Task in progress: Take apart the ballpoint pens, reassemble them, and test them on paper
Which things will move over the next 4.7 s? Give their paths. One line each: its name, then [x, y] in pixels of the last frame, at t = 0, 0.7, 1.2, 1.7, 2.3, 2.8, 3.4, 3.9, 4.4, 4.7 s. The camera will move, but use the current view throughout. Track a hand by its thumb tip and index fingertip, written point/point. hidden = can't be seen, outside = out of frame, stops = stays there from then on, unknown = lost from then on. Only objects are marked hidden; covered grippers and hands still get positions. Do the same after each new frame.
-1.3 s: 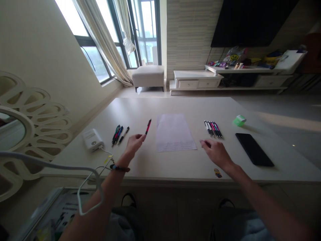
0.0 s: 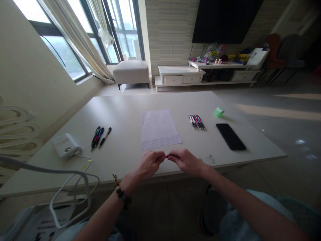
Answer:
black pen grip section with metal tip: hidden [169, 152] [168, 153] [167, 152] [171, 143] [168, 142] [173, 134] [176, 143] [174, 147] [173, 150]
left hand: [164, 157]/[163, 164] [164, 152]/[163, 157] [163, 152]/[162, 157] [163, 152]/[161, 157] [158, 149]/[159, 151] [161, 147]/[165, 144] [167, 148]/[169, 154] [163, 147]/[163, 153] [166, 149]/[167, 157] [165, 150]/[165, 157]
right hand: [168, 158]/[170, 162] [167, 150]/[168, 155] [167, 149]/[168, 155] [168, 147]/[170, 155] [173, 143]/[173, 142] [171, 140]/[171, 139] [178, 128]/[176, 129] [174, 146]/[175, 138] [164, 146]/[164, 149] [171, 140]/[173, 142]

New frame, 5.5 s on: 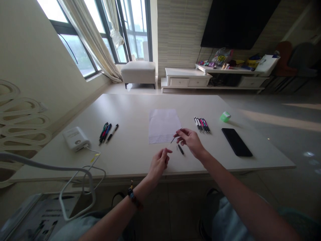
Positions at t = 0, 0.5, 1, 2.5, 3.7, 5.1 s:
red pen barrel: hidden [164, 156] [165, 150] [164, 145] [168, 147] hidden
thin pen ink refill: [174, 139] [173, 150] [171, 150] [171, 149] [174, 137] [161, 134]
left hand: [168, 148]/[172, 153] [166, 144]/[166, 145] [160, 140]/[161, 142] [166, 145]/[163, 148] [169, 150]/[170, 150] [162, 139]/[164, 143]
right hand: [177, 132]/[176, 135] [172, 142]/[174, 140] [193, 138]/[193, 140] [173, 151]/[176, 152] [171, 142]/[171, 143] [175, 148]/[175, 146]

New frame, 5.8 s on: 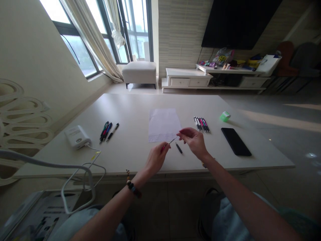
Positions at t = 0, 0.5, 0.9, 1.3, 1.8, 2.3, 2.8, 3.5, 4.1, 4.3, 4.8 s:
black pen grip section with metal tip: [179, 149] [179, 149] [179, 149] [180, 133] [178, 136] [169, 144] [170, 145] stops
right hand: [178, 135]/[179, 132] [172, 142]/[173, 133] [177, 141]/[181, 143] [184, 129]/[183, 131] [181, 133]/[181, 133] [173, 143]/[173, 144] [174, 141]/[176, 151] [175, 141]/[181, 152] stops

